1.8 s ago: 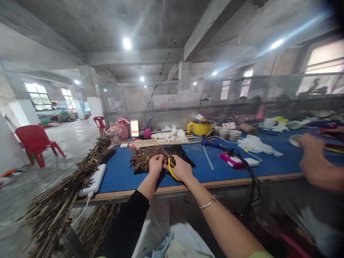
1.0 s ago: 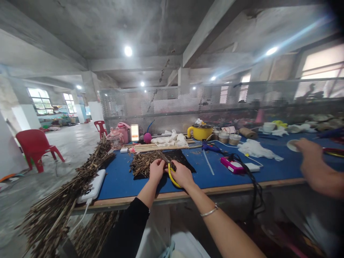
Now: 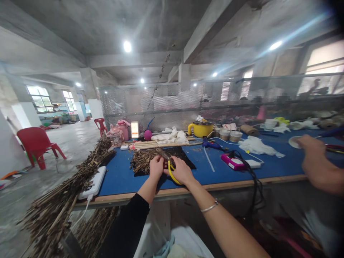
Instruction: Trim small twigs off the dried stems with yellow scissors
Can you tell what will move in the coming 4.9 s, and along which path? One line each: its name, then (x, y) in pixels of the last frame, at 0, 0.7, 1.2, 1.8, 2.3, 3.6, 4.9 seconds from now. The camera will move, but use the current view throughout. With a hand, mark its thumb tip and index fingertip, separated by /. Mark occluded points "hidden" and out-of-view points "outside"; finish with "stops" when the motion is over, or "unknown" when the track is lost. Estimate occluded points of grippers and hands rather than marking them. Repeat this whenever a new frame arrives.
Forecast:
yellow-handled scissors: (169, 166) (169, 165) (169, 166) (173, 161) (170, 165) (171, 165) (174, 149)
left hand: (164, 157)/(165, 158) (165, 156)/(165, 157) (164, 159)/(167, 161) (163, 157)/(164, 159) (162, 156)/(163, 158) (164, 158)/(165, 159) (162, 147)/(160, 151)
right hand: (166, 171)/(171, 158) (167, 170)/(171, 157) (168, 167)/(171, 160) (169, 160)/(175, 156) (166, 170)/(171, 159) (168, 169)/(173, 159) (169, 152)/(173, 153)

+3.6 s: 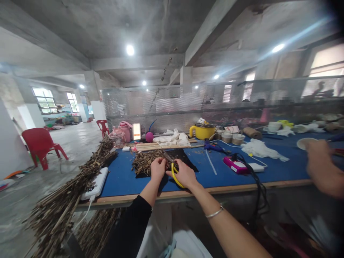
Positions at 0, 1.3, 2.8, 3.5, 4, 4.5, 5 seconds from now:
yellow-handled scissors: (173, 168) (176, 151) (182, 161) (181, 154) (180, 164) stops
dried stem with twigs: hidden hidden (162, 161) (171, 171) (170, 169) stops
left hand: (165, 160)/(166, 162) (164, 150)/(162, 153) (162, 161)/(161, 165) (173, 168)/(172, 173) (171, 165)/(172, 167) (173, 169)/(172, 169) (174, 168)/(172, 169)
right hand: (169, 172)/(174, 162) (171, 154)/(175, 156) (178, 161)/(181, 157) (172, 152)/(175, 150) (173, 165)/(180, 159) (171, 165)/(178, 160) (170, 164)/(178, 166)

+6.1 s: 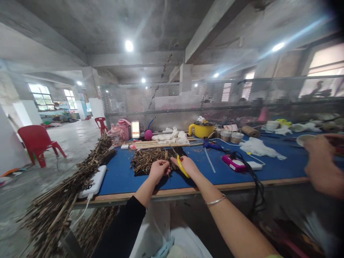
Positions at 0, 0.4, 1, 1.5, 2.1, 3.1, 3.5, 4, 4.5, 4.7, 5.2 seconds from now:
yellow-handled scissors: (179, 161) (177, 162) (175, 164) (176, 165) (174, 166) (172, 168) (174, 166) stops
dried stem with twigs: (169, 168) (167, 169) (168, 165) (169, 165) (168, 164) stops
left hand: (170, 162)/(169, 163) (170, 161)/(168, 163) (170, 163)/(170, 162) (170, 161)/(169, 163) (169, 160)/(168, 162) (170, 163)/(169, 160) (168, 162)/(164, 157) (167, 159)/(161, 153) (168, 159)/(161, 152) (169, 159)/(164, 154) (169, 162)/(163, 155)

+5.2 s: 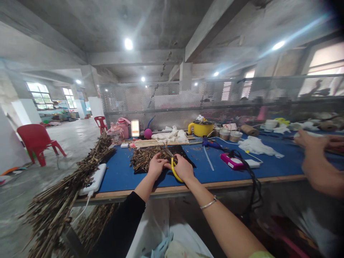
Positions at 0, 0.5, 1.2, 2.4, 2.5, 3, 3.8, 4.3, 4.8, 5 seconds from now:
left hand: (169, 160)/(162, 154) (168, 161)/(166, 159) stops

